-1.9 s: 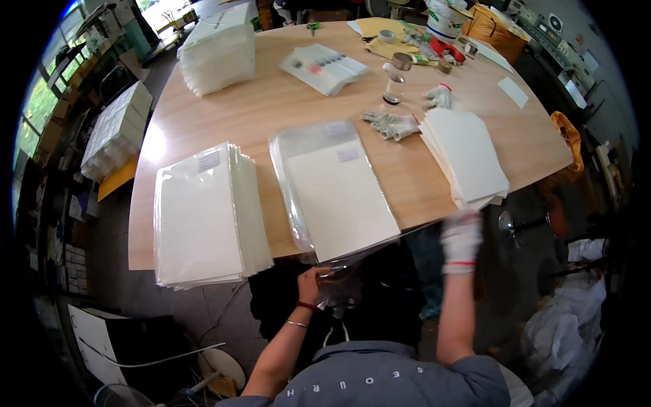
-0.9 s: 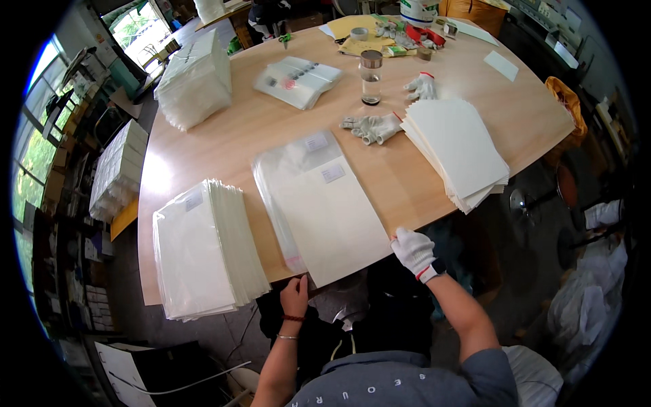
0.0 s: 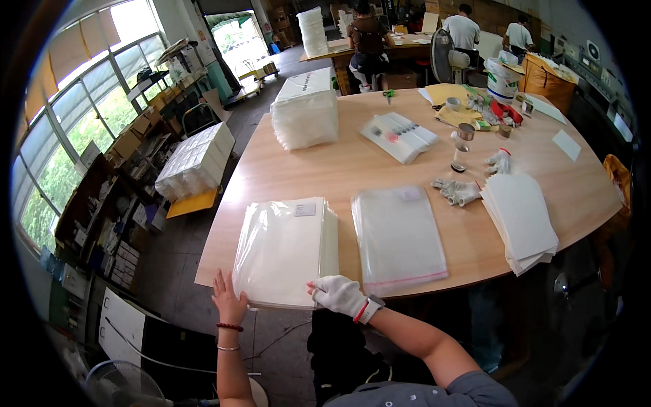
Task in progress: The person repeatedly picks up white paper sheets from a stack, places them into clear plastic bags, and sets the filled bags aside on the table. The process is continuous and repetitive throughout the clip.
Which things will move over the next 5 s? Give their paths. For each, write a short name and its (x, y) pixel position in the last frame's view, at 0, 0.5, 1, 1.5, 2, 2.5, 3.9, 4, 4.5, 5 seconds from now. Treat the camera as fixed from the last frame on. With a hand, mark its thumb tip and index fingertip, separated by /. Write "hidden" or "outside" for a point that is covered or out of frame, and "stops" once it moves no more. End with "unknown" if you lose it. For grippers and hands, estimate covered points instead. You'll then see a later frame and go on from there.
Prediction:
white paper sheet: (522, 212) (522, 212) (527, 211) (527, 220) (446, 293) (441, 291) (423, 256) (423, 256) (420, 258) (425, 266)
clear plastic bag: (400, 238) (400, 238) (400, 238) (403, 238) (401, 228) (403, 230) (423, 256) (423, 256) (420, 258) (425, 266)
left hand: (237, 292)/(230, 274) (280, 282)/(270, 265) (371, 307)/(379, 298) (387, 263)/(387, 261) (373, 255)/(370, 255) (420, 277)/(419, 269) (380, 310)/(389, 314) (374, 315)/(377, 307) (390, 305)/(384, 306) (385, 306)/(388, 308)
right hand: (312, 291)/(311, 285) (489, 269)/(492, 266) (546, 240)/(541, 251) (546, 257)/(544, 254) (480, 331)/(476, 329) (463, 334)/(456, 336) (514, 326)/(515, 326) (497, 332)/(498, 328) (463, 290)/(465, 292) (462, 297)/(463, 288)

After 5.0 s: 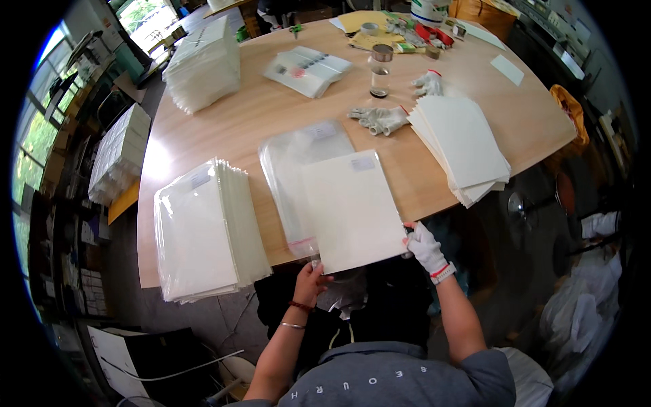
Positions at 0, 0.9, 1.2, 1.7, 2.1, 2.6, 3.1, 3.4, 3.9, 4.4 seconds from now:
white paper sheet: (354, 211) (192, 232) stops
clear plastic bag: (354, 211) (192, 232) stops
white paper sheet: (466, 141) (466, 141) (466, 141) (466, 132) (455, 160) (380, 242) (373, 246) (352, 223) (344, 196) (340, 198)
clear plastic bag: hidden (318, 183) (318, 183) (318, 183) (320, 183) (315, 174) (321, 178) (355, 213) (342, 198) (340, 201)
left hand: (320, 264)/(324, 264) (197, 261)/(186, 244) (182, 268)/(167, 252) (316, 240)/(314, 222) (311, 215)/(311, 213) (297, 211)/(296, 213) (359, 233)/(361, 228) (375, 266)/(375, 260) (326, 266)/(334, 264) (315, 265)/(330, 269)
right hand: (404, 240)/(404, 228) (281, 260)/(275, 258) (457, 191)/(462, 181) (501, 159)/(496, 171) (490, 202)/(487, 196) (431, 279)/(426, 276) (418, 287)/(411, 285) (380, 271)/(375, 268) (353, 270)/(354, 270) (480, 215)/(479, 220)

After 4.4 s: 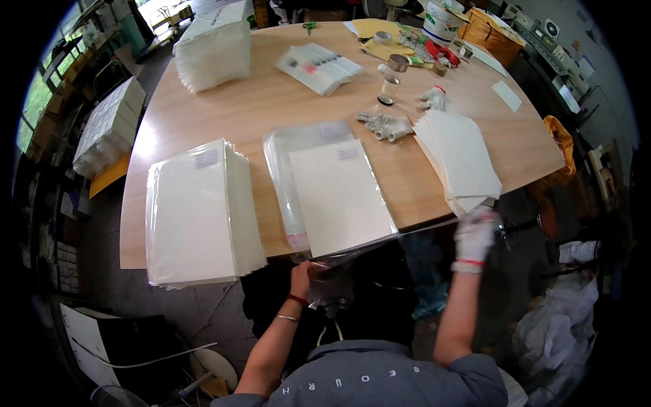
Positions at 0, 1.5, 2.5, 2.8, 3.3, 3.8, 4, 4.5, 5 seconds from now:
white paper sheet: (342, 196) (334, 216) (192, 211) stops
clear plastic bag: (342, 198) (334, 216) (192, 211) stops
white paper sheet: (463, 154) (463, 154) (463, 154) (463, 154) (467, 154) (405, 229) (376, 260) (362, 267) (382, 242)
left hand: (309, 260)/(323, 265) (304, 266)/(302, 261) (189, 258)/(176, 237) (252, 273)/(257, 266) (315, 226)/(316, 212) (304, 203)/(305, 202) (305, 205)/(306, 201) (297, 198)/(301, 213) (314, 224)/(317, 218)
right hand: (473, 227)/(473, 231) (378, 254)/(375, 250) (432, 253)/(434, 253) (457, 202)/(463, 197) (495, 184)/(489, 191) (459, 253)/(455, 242) (432, 275)/(425, 269) (424, 286)/(411, 277) (425, 273)/(420, 268)

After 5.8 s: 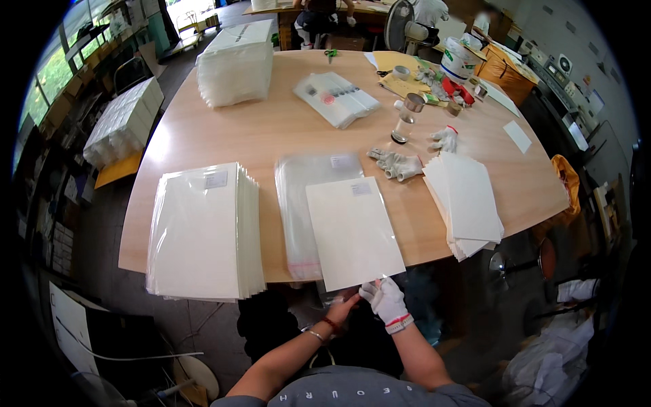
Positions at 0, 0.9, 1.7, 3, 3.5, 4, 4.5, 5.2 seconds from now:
white paper sheet: (354, 232) (353, 233) (343, 237) (197, 227) stops
clear plastic bag: (354, 234) (352, 235) (343, 237) (197, 227) stops
white paper sheet: (470, 196) (470, 196) (470, 196) (470, 196) (470, 196) (481, 194) (370, 307) (383, 273)
left hand: (356, 293)/(357, 288) (311, 291)/(326, 295) (313, 284)/(303, 287) (206, 269)/(196, 245) (238, 303)/(229, 277) (317, 253)/(317, 242) (311, 239)/(309, 238) (336, 257)/(339, 255)
right hand: (380, 278)/(377, 276) (457, 297)/(459, 294) (392, 269)/(399, 272) (299, 272)/(295, 268) (461, 235)/(468, 230) (495, 222)/(496, 224) (425, 319)/(417, 312) (411, 316)/(407, 316)

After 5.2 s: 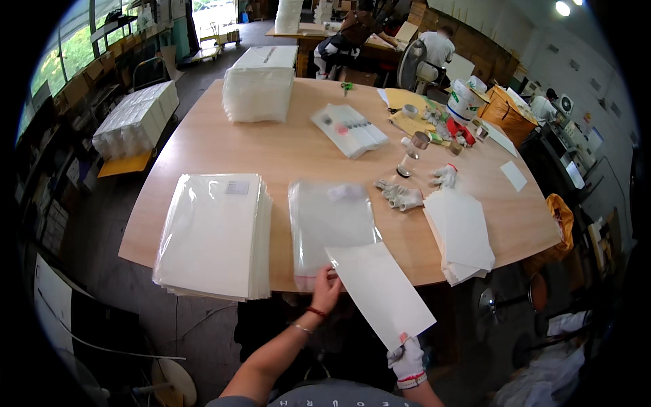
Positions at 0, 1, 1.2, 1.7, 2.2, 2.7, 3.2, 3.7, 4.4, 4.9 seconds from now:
white paper sheet: (380, 290) (354, 252) (356, 251) (356, 252) (353, 257) (352, 264) (207, 222) (208, 230) stops
clear plastic bag: (338, 224) (354, 253) (356, 253) (356, 252) (353, 257) (352, 264) (207, 222) (208, 230) stops
white paper sheet: (465, 227) (465, 227) (465, 227) (465, 227) (465, 227) (465, 227) (465, 227) (465, 227) (464, 226) (424, 266)
left hand: (337, 273)/(340, 272) (316, 308)/(323, 309) (311, 303)/(320, 306) (298, 311)/(301, 298) (319, 300)/(312, 300) (320, 301)/(320, 299) (162, 271)/(160, 260) (209, 266)/(202, 244) (320, 282)/(327, 266) (312, 252)/(313, 251)
right hand: (405, 331)/(400, 331) (328, 312)/(331, 309) (320, 314)/(323, 311) (420, 327)/(421, 324) (391, 290)/(394, 292) (390, 301)/(391, 293) (250, 274)/(246, 267) (355, 262)/(352, 257) (488, 256)/(479, 263) (455, 306)/(451, 298)

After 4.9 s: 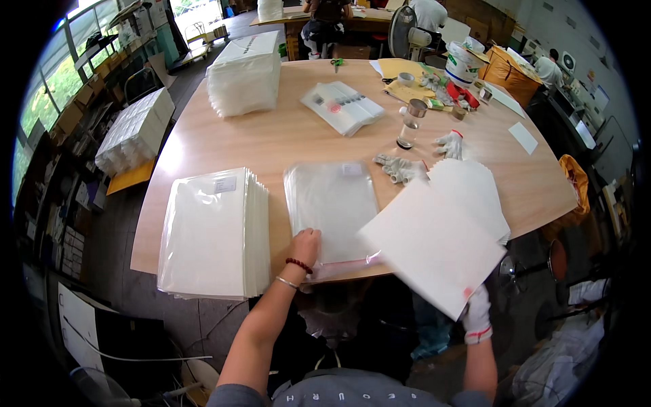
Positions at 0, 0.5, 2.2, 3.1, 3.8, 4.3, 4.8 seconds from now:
white paper sheet: (432, 245) (382, 280) (356, 235) (354, 243) (348, 252) (204, 229) (209, 230)
clear plastic bag: (332, 216) (333, 208) (356, 237) (354, 243) (348, 252) (204, 229) (209, 230)
left hand: (316, 239)/(317, 237) (306, 236)/(302, 234) (319, 295)/(327, 297) (321, 297)/(317, 297) (314, 293)/(312, 289) (166, 278)/(157, 260) (198, 264)/(188, 242)
right hand: (468, 287)/(464, 278) (421, 323)/(417, 323) (332, 300)/(333, 296) (399, 281)/(402, 281) (385, 291)/(383, 281) (238, 273)/(243, 267) (421, 266)/(416, 270)

